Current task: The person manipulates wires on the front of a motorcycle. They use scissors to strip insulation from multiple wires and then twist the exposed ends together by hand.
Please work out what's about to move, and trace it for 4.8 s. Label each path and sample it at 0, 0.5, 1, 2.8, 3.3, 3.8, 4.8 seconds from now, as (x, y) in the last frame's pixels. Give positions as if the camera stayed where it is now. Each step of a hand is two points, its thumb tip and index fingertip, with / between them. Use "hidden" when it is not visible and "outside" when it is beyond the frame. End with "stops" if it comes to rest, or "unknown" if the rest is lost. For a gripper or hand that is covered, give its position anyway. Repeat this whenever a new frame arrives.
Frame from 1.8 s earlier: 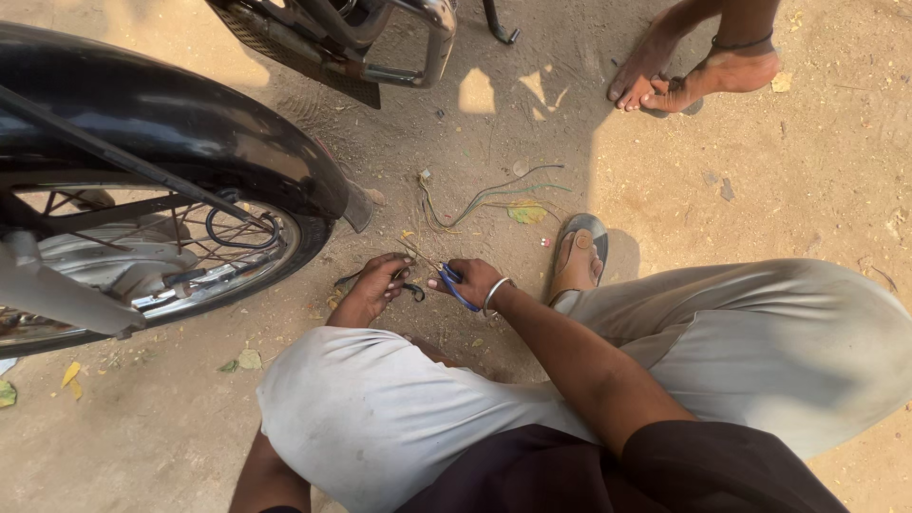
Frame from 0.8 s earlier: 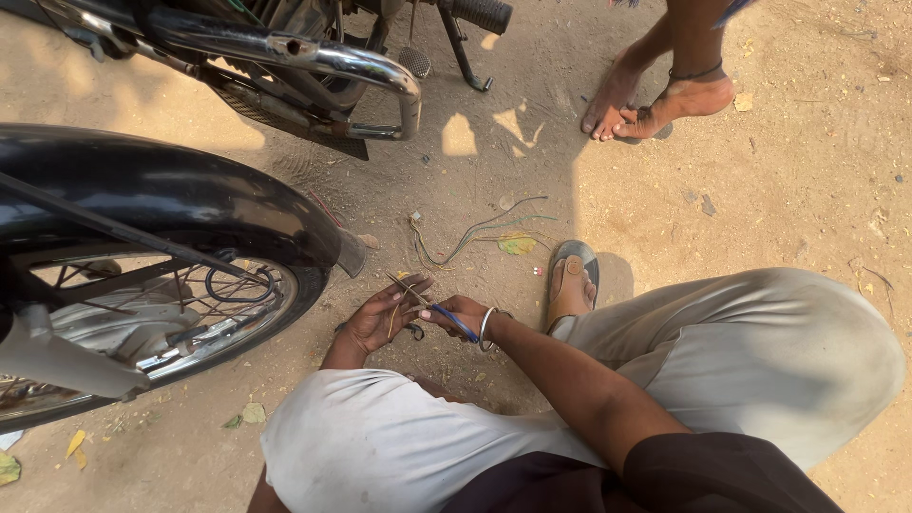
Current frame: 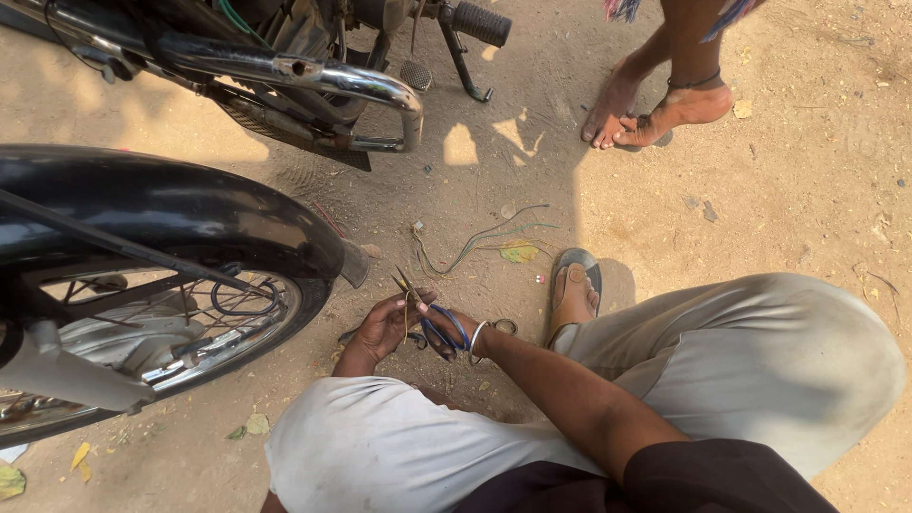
blue-handled scissors: (432, 312) (461, 305) (474, 292) hidden hidden hidden (491, 315)
short yellow wire: (406, 315) (403, 289) (307, 341) hidden hidden hidden (366, 281)
left hand: (402, 302)/(423, 291) (393, 301)/(397, 290) (294, 347)/(293, 338) outside (574, 402)/(574, 491) (552, 336)/(552, 404) (341, 357)/(362, 359)
right hand: (419, 303)/(444, 344) (445, 303)/(468, 322) (480, 299)/(494, 295) unknown

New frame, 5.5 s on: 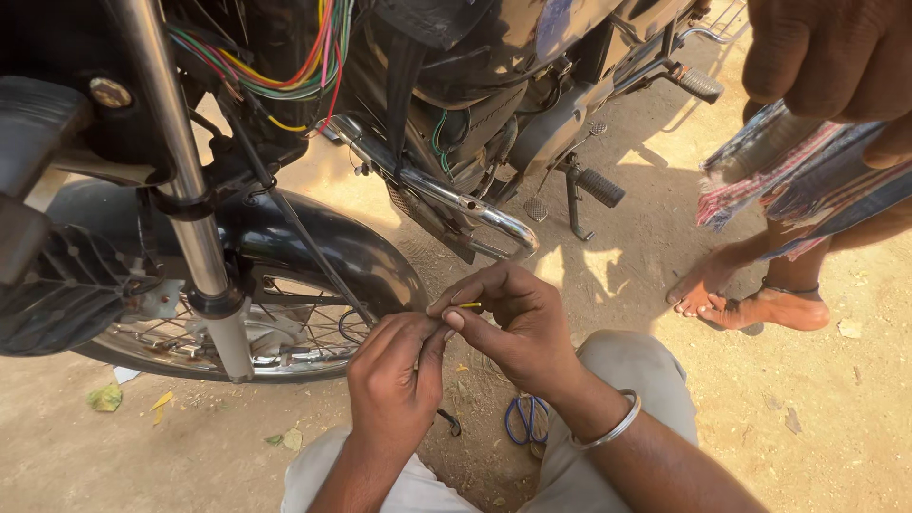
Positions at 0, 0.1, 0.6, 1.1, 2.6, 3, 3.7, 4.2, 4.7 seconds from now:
short yellow wire: (465, 305) (461, 299) (408, 286) (382, 255) hidden hidden hidden hidden (353, 362)
left hand: (440, 328)/(438, 321) (448, 333)/(447, 327) (409, 326)/(433, 332) (375, 298)/(391, 307) outside outside outside outside (332, 377)/(323, 353)
right hand: (456, 319)/(460, 300) (460, 311)/(461, 294) (437, 293)/(424, 278) (516, 146)/(496, 134) (798, 72)/(790, 59) (880, 24)/outside (879, 18)/outside (628, 78)/(629, 74) (316, 326)/(310, 296)

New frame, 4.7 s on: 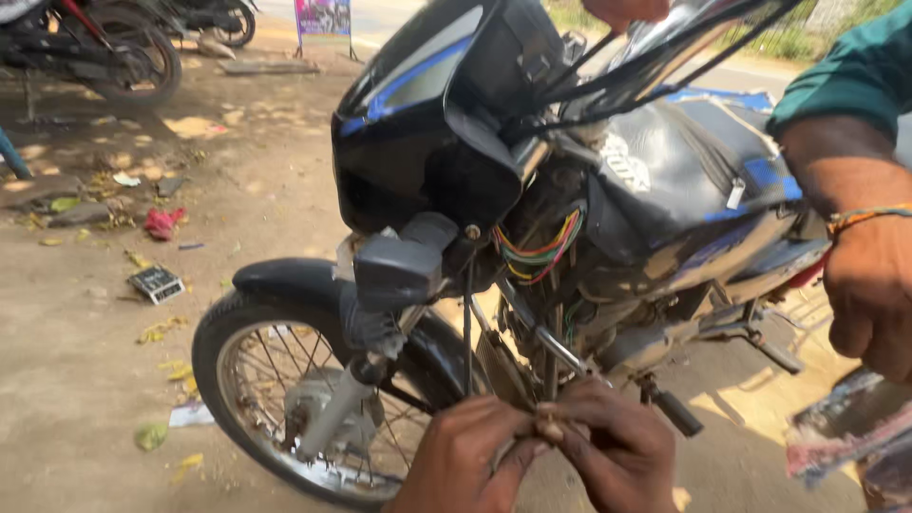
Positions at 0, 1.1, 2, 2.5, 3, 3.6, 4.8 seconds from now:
short yellow wire: (547, 422) (542, 303) (559, 318) (571, 316) (578, 307) (568, 317) (565, 311)
left hand: (524, 430)/(529, 410) (515, 314)/(503, 300) (525, 306)/(527, 297) (539, 303)/(533, 291) (549, 300)/(548, 294) (554, 315)/(544, 304) (544, 297)/(549, 309)
right hand: (530, 391)/(532, 372) (549, 312)/(546, 308) (544, 310)/(541, 297) (558, 307)/(556, 293) (566, 305)/(565, 291) (569, 310)/(568, 296) (575, 307)/(563, 291)

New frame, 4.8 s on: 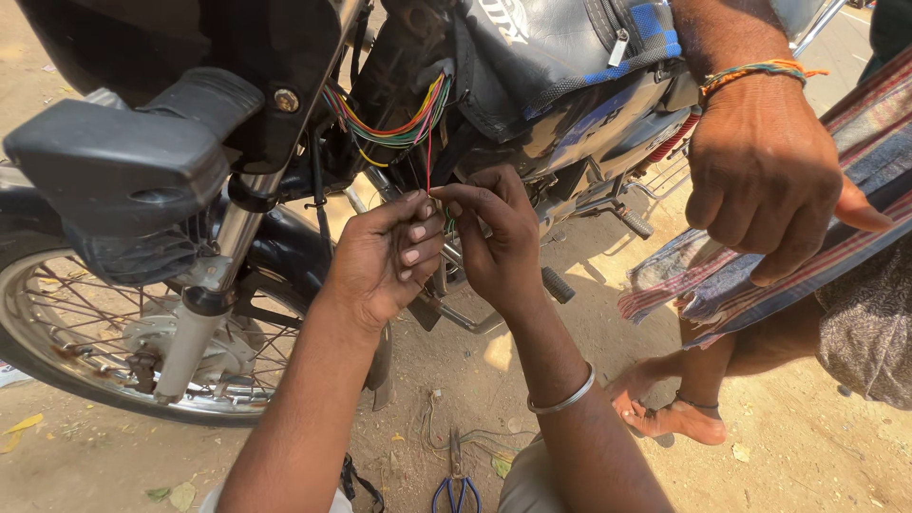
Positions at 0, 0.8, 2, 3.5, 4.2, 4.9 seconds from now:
left hand: (419, 195)/(428, 210) (413, 208)/(410, 189) (426, 208)/(426, 211) (436, 205)/(441, 207) (435, 205)/(440, 216) (409, 186)/(424, 182)
right hand: (458, 205)/(440, 187) (456, 202)/(441, 187) (454, 209)/(436, 191) (463, 208)/(446, 189) (468, 212)/(452, 197) (455, 223)/(457, 203)

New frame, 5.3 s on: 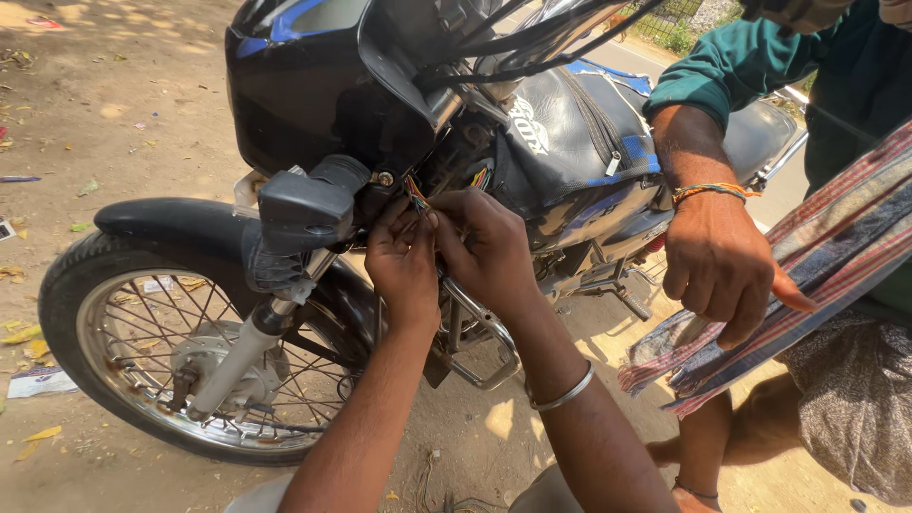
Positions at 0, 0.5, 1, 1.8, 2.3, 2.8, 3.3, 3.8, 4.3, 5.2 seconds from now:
short yellow wire: (433, 214) (412, 204) (417, 209) (412, 199) (408, 202) (411, 198) (410, 201) (416, 199) stops
left hand: (427, 219)/(416, 202) (410, 208)/(401, 197) (403, 208)/(400, 199) (406, 224)/(392, 210) (396, 205)/(403, 203) (402, 228)/(391, 213) (400, 205)/(407, 214) (405, 220)/(395, 204) (399, 210)/(407, 211) (410, 219)/(397, 202)
right hand: (436, 221)/(438, 206) (416, 208)/(415, 191) (423, 206)/(413, 192) (429, 198)/(414, 186) (425, 203)/(414, 190) (427, 202)/(415, 187) (423, 201)/(412, 187) (426, 197)/(414, 184) stops

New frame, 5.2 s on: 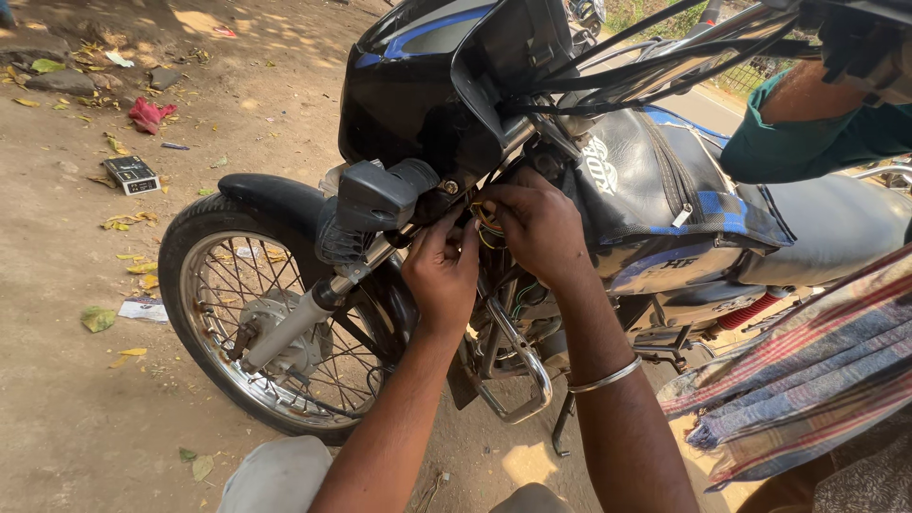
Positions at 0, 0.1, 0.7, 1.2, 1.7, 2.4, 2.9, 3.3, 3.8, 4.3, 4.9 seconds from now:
left hand: (470, 225)/(462, 208) (469, 221)/(461, 206) (473, 225)/(471, 219) (472, 207)/(479, 215) (472, 224)/(466, 215) (473, 213)/(478, 207) (479, 218)/(474, 203) (472, 202)/(479, 213) (478, 217)/(470, 204) stops
right hand: (490, 205)/(483, 193) (491, 206)/(485, 193) (497, 205)/(490, 192) (501, 207)/(488, 195) (497, 210)/(488, 200) (504, 215)/(484, 201) (508, 209)/(490, 194) (506, 209)/(491, 193) (507, 207)/(492, 193) (504, 217)/(486, 199) (506, 207)/(488, 195)

